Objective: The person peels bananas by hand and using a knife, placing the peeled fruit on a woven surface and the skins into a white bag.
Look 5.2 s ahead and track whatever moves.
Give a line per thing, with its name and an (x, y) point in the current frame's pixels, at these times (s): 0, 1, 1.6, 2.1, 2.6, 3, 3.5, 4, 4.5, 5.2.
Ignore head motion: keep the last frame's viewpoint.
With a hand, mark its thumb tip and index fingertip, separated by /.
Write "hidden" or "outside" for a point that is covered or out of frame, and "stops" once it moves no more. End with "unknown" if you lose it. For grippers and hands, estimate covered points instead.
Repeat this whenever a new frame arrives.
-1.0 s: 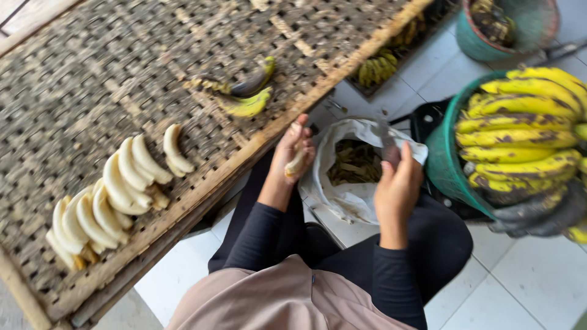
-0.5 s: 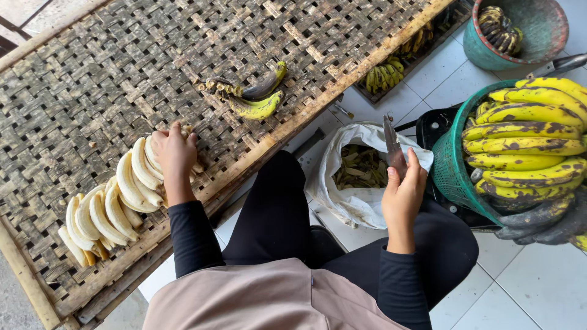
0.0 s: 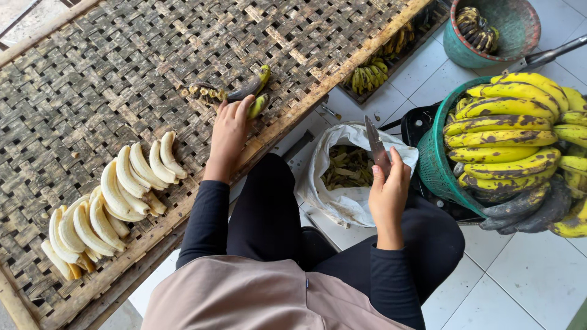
kitchen knife: (379, 153) (333, 151) (226, 135) (289, 142) (363, 149) (372, 142) (380, 158) (374, 173) (376, 156) (403, 161)
small banana bunch with dark stalk: (235, 93) (226, 122) (225, 138) (216, 131) stops
single banana: hidden (186, 100) (202, 105) (265, 117) (361, 153) (360, 156) (356, 157) (329, 121) (344, 142) (348, 162)
left hand: (255, 119)/(248, 94) (183, 89)/(182, 79) (212, 117)/(211, 93) (265, 109)/(263, 88) (354, 162)/(357, 139) (357, 161)/(362, 141) (344, 163)/(361, 146) (328, 125)/(308, 106) (334, 143)/(339, 135) (343, 161)/(357, 159)
right hand: (375, 167)/(393, 148) (328, 172)/(327, 157) (235, 149)/(239, 146) (314, 149)/(315, 127) (362, 161)/(378, 135) (370, 156)/(374, 150) (393, 151)/(371, 158) (387, 157)/(374, 159) (365, 155)/(365, 152) (398, 158)/(399, 154)

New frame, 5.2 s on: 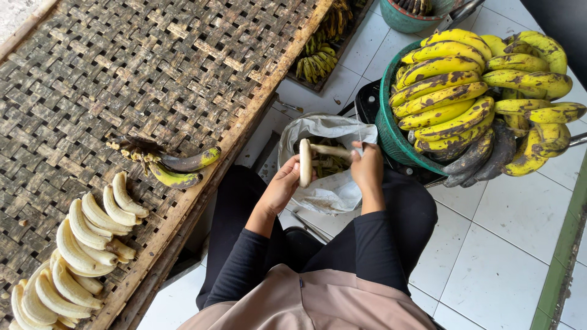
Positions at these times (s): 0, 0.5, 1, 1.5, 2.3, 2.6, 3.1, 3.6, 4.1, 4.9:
kitchen knife: (359, 147) (338, 153) (327, 155) (367, 144) (302, 168) (299, 168) (301, 169) hidden hidden (329, 147)
single banana: (305, 162) (315, 165) (304, 170) (287, 182) (286, 137) (284, 137) (290, 140) (295, 150) (303, 161) (289, 170)
left hand: (300, 163)/(313, 157) (308, 167)/(308, 150) (291, 156)/(303, 147) (287, 154)/(294, 145) (261, 110)/(274, 99) (258, 110)/(274, 99) (263, 113)/(280, 102) (271, 121)/(291, 116) (284, 130)/(301, 132) (280, 148)/(297, 135)
right hand: (353, 145)/(354, 141) (324, 150)/(314, 152) (313, 162)/(309, 164) (348, 146)/(345, 142) (309, 180)/(304, 156) (307, 179)/(303, 155) (307, 176)/(303, 151) (308, 173)/(304, 149) (311, 170)/(308, 144) (329, 163)/(349, 137)

